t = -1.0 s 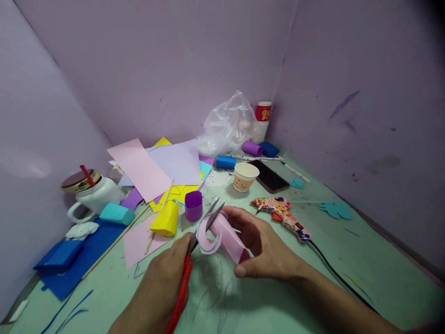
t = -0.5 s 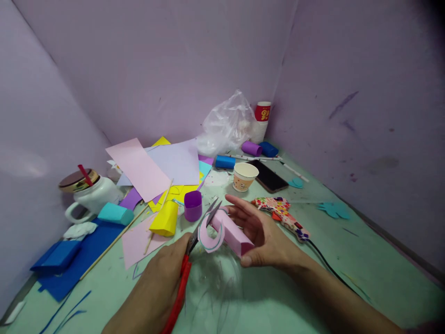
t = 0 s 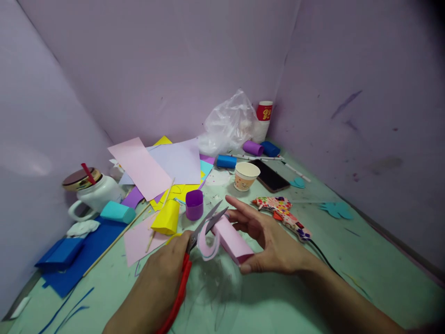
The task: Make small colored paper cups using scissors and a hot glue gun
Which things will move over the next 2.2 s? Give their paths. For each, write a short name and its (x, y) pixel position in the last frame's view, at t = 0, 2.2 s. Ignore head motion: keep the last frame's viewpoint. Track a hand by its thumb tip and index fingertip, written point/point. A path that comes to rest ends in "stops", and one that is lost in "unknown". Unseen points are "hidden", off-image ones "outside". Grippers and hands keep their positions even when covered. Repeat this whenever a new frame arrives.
right hand: (241, 280)/(225, 198) (231, 273)/(220, 204)

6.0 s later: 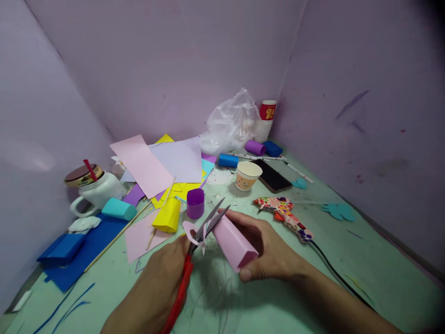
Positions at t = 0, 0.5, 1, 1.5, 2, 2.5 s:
right hand: (241, 288)/(217, 212) (240, 288)/(216, 214) (240, 279)/(220, 207) (243, 272)/(222, 206) (238, 278)/(219, 208) (242, 277)/(221, 209)

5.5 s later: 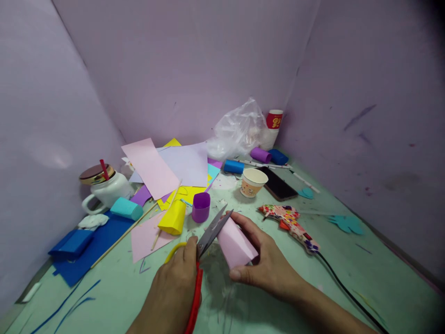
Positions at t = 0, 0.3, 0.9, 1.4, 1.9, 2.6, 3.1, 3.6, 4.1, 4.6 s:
scissors with red and yellow handles: (198, 251) (198, 251) (198, 251) (198, 251) (197, 250) (197, 251) (198, 252) (193, 248) (188, 244) (194, 247)
pink paper cup: (236, 244) (241, 240) (239, 246) (238, 246) (242, 244) (238, 252) (239, 252) (240, 239) (242, 237) (243, 241)
right hand: (226, 277)/(226, 215) (230, 273)/(227, 209) (228, 280)/(227, 214) (229, 281)/(225, 215) (249, 277)/(226, 212) (235, 292)/(221, 218) (237, 294)/(221, 219) (237, 281)/(225, 213) (238, 283)/(227, 208) (233, 282)/(227, 207)

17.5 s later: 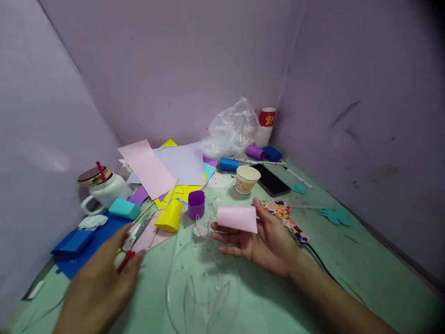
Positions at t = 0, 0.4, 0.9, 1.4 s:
scissors with red and yellow handles: (145, 254) (122, 258) stops
pink paper cup: (237, 219) (220, 228) (226, 234) (228, 238)
right hand: (252, 198)/(220, 214) (243, 206)/(212, 228) (220, 256)/(223, 217) (226, 237)/(226, 228)

